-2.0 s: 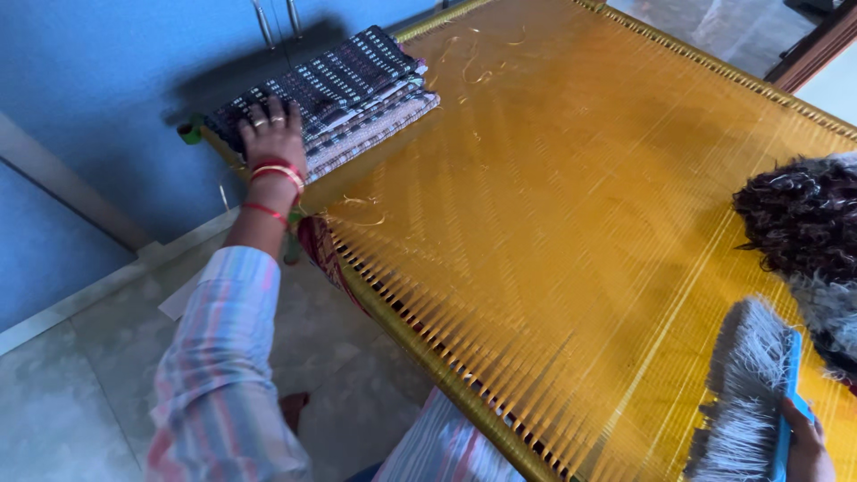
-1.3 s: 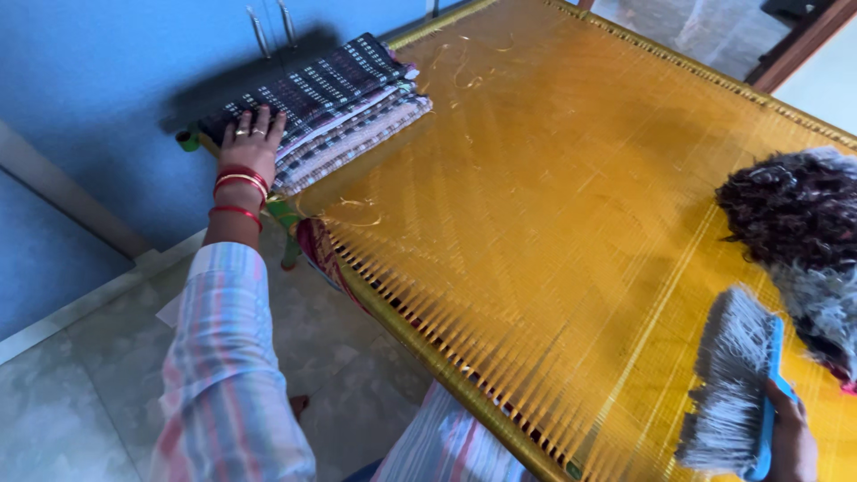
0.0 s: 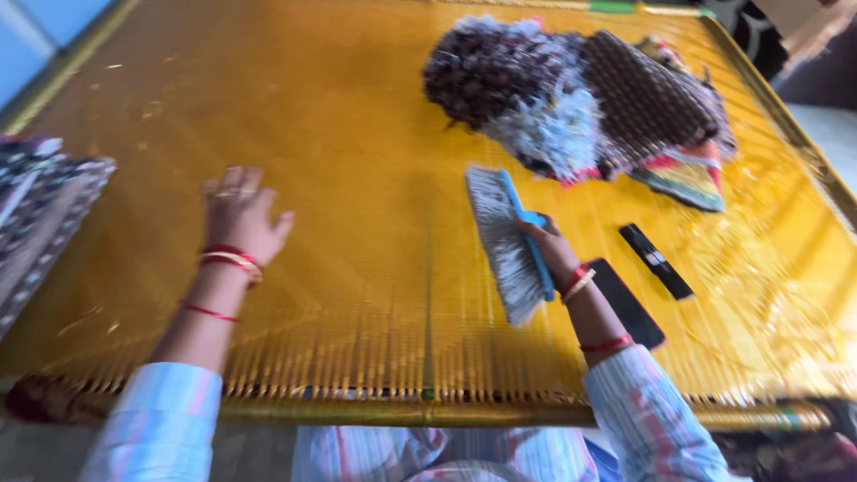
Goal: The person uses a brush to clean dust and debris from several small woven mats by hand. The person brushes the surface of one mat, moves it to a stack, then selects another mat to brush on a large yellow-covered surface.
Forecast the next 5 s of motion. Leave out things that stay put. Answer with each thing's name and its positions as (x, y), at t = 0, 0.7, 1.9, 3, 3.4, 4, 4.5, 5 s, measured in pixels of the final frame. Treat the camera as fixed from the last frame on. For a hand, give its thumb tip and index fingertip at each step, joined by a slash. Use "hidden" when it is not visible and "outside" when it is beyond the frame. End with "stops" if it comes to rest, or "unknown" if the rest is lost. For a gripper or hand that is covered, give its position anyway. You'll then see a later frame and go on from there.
blue brush head with grey bristles: (512, 241) (519, 249) (519, 249) (519, 249) (527, 255) (516, 258) (516, 254) (569, 198)
brown checked woven mat with tassels: (645, 102) (645, 102) (502, 14) (354, 211) (340, 233) (329, 244) (333, 236) (333, 251)
left hand: (283, 218)/(265, 204) (396, 224)/(392, 212) (390, 208)/(389, 206) (286, 265)/(263, 231) (211, 298)/(217, 252) (428, 254)/(415, 212) (462, 251)/(457, 214) (464, 282)/(463, 242)
right hand: (523, 221)/(520, 218) (591, 175)/(597, 166) outside (511, 227)/(508, 206) (541, 249)/(542, 248) (522, 248)/(535, 244) (525, 235)/(539, 216) (589, 204)/(612, 171)

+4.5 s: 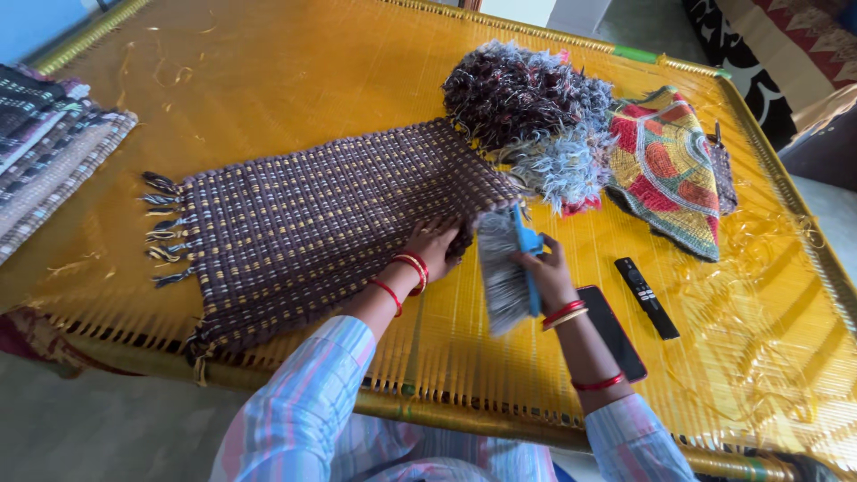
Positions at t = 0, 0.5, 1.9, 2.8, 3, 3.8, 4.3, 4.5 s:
blue brush head with grey bristles: (510, 268) (569, 221) (365, 215) (338, 196) (376, 172) (456, 193) (364, 229) (488, 217)
brown checked woven mat with tassels: (335, 221) (332, 235) (295, 236) stops
left hand: (457, 257)/(458, 220) (454, 286)/(459, 248) (318, 234)/(296, 203) (312, 235)/(288, 202) (310, 234)/(287, 201) (306, 235)/(280, 203) (287, 229)/(275, 200) (286, 229)/(274, 199)
right hand: (521, 250)/(537, 235) (587, 229)/(614, 201) (375, 252)/(396, 186) (360, 229)/(369, 195) (387, 198)/(399, 181) (457, 215)/(482, 176) (381, 273)/(393, 236) (481, 237)/(499, 215)

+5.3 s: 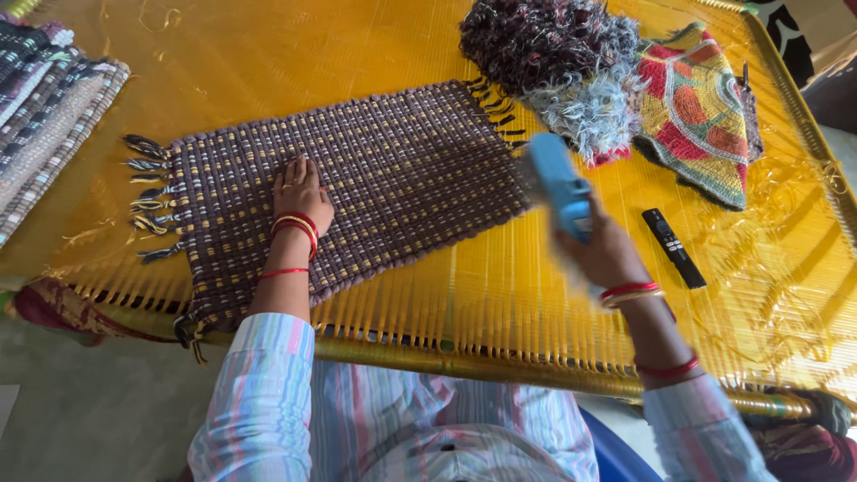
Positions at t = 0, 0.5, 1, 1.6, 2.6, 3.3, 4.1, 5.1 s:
blue brush head with grey bristles: (562, 198) (536, 240) (409, 248) (391, 215) (513, 164) (508, 139) (516, 111) (365, 168)
right hand: (557, 233)/(581, 191) (559, 292)/(559, 255) (448, 301)/(450, 247) (434, 259)/(441, 202) (510, 192)/(534, 148) (505, 162)/(535, 119) (506, 135)/(542, 95) (393, 211)/(409, 172)

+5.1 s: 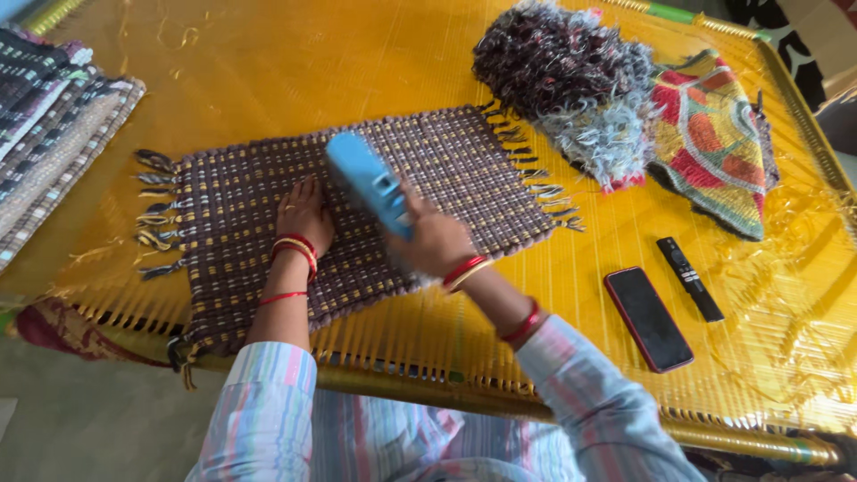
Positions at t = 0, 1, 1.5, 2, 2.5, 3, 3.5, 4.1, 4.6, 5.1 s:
blue brush head with grey bristles: (371, 194) (526, 210) (415, 263) (583, 235) (591, 279) (415, 210) (538, 162) (452, 189) (446, 188) (317, 204)
left hand: (323, 209)/(315, 179) (324, 206)/(312, 179) (322, 207)/(311, 179) (326, 205)/(314, 178) (323, 203)/(311, 176) (318, 206)/(309, 180) (325, 205)/(315, 179) (428, 170)/(408, 146) (465, 186)/(428, 130) (313, 184)/(287, 156)
right hand: (399, 236)/(415, 197) (539, 254)/(551, 230) (450, 314)/(460, 252) (587, 289)/(612, 239) (604, 322)/(605, 263) (436, 256)/(448, 198) (527, 197)/(563, 154) (479, 189)/(479, 172) (490, 208)/(507, 177) (490, 209)/(502, 180)

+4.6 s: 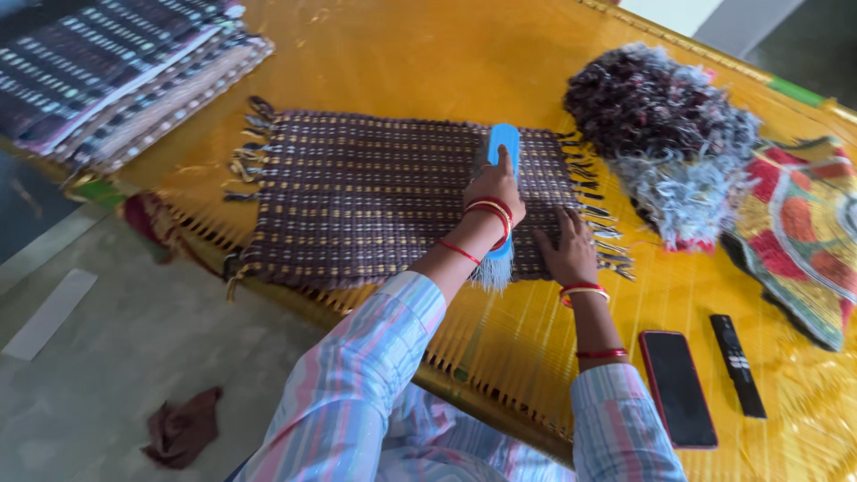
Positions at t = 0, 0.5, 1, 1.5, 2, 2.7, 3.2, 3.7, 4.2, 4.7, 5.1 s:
blue brush head with grey bristles: (497, 201) (377, 185) (410, 181) (433, 203) (303, 170) (372, 211) (439, 224) (234, 205) (398, 267) (373, 258) (296, 293)
left hand: (515, 203)/(495, 142) (378, 166)/(363, 136) (415, 162)/(396, 130) (445, 193)/(424, 163) (314, 156)/(281, 125) (378, 192)/(361, 162) (449, 212)/(433, 178) (252, 195)/(218, 164) (411, 258)/(403, 220) (380, 258)/(371, 217) (308, 293)/(323, 250)
right hand: (536, 233)/(561, 208) (535, 234)/(555, 210) (537, 233)/(562, 226) (532, 239)/(552, 215) (529, 236)/(547, 211) (531, 235)/(549, 210) (533, 236)/(550, 211) stops

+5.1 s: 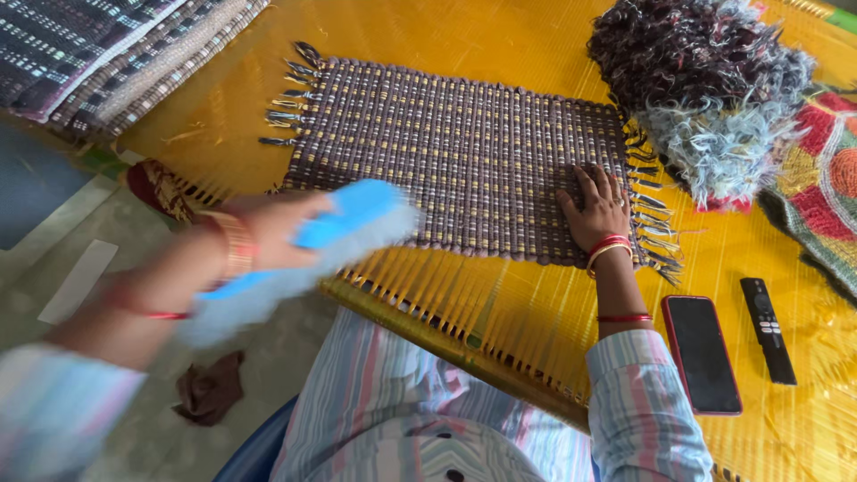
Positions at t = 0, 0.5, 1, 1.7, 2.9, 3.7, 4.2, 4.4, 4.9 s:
blue brush head with grey bristles: (308, 254) (359, 195) (417, 167) stops
left hand: (317, 253)/(331, 210) (366, 191)/(350, 154) (425, 148)/(388, 128) (313, 151)/(285, 145) (240, 130)/(234, 135) (270, 176)/(258, 166) (224, 193)/(228, 188) (257, 202)/(247, 188) (238, 159)/(243, 152)

